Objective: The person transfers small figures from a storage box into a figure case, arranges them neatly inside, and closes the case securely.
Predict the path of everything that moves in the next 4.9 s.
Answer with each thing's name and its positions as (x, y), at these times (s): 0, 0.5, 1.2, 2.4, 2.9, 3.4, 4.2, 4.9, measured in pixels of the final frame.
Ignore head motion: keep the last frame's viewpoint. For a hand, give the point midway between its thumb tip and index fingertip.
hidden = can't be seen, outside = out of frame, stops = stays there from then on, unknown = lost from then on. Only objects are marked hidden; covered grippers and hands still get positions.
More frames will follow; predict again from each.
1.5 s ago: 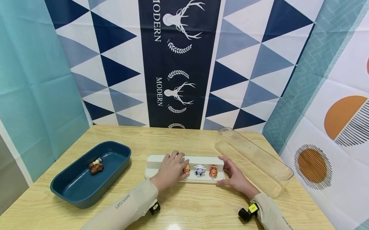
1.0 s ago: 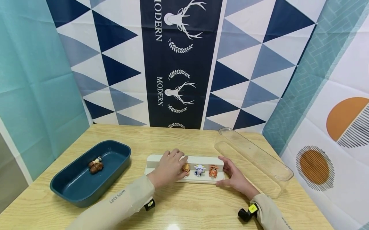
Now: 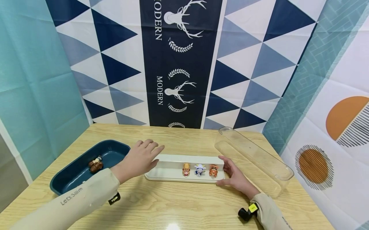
dark brown and gold figurine: (97, 167) (97, 167) (97, 167) (97, 167) (99, 165) (107, 148) (129, 138) (148, 147)
left hand: (167, 154) (145, 149) (123, 145) (103, 166) (105, 167) (116, 150) (138, 137) (155, 144)

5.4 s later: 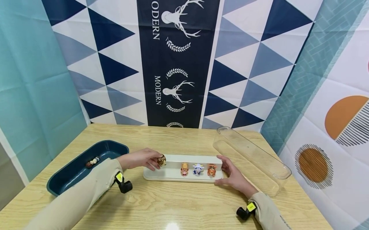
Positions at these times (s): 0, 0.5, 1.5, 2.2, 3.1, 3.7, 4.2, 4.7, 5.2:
dark brown and gold figurine: (161, 160) (167, 165) (170, 172) (172, 171) stops
left hand: (168, 159) (175, 163) (179, 170) (180, 168) (182, 164) (178, 157) (161, 151) (137, 138) (121, 142)

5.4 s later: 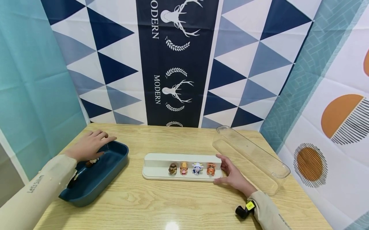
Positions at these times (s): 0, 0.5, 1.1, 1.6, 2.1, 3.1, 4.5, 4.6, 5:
brown-haired figurine in cream top: (92, 162) (92, 162) (94, 160) (96, 155) (98, 149) (119, 130) (155, 158) (157, 160) (159, 165)
left hand: (116, 146) (106, 157) (105, 160) (102, 161) (104, 153) (129, 131) (161, 153) (163, 156) (165, 161)

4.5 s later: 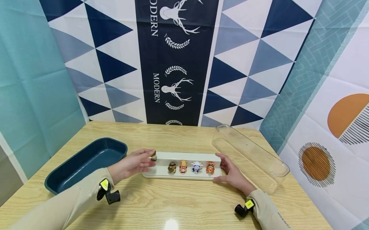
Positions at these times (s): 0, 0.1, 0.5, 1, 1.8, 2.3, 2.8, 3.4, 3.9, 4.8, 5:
brown-haired figurine in cream top: (153, 157) (156, 159) (158, 164) stops
left hand: (160, 152) (162, 155) (164, 160) (166, 163) (168, 162) (162, 164) (154, 164) (147, 166) stops
right hand: (220, 166) (220, 166) (220, 166) (220, 166) (220, 166) (220, 166) (221, 167) (221, 166) (221, 167) (229, 154) (237, 151)

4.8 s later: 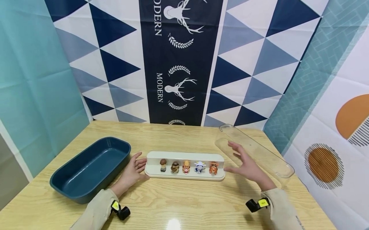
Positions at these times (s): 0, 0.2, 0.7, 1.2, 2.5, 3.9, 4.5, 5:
clear plastic case cover: (253, 157) (253, 157) (253, 157) (253, 154) (221, 126) (187, 153) (186, 156) (186, 159)
right hand: (232, 155) (240, 151) (260, 153) (260, 154) (241, 137) (203, 151) (201, 153) (200, 154)

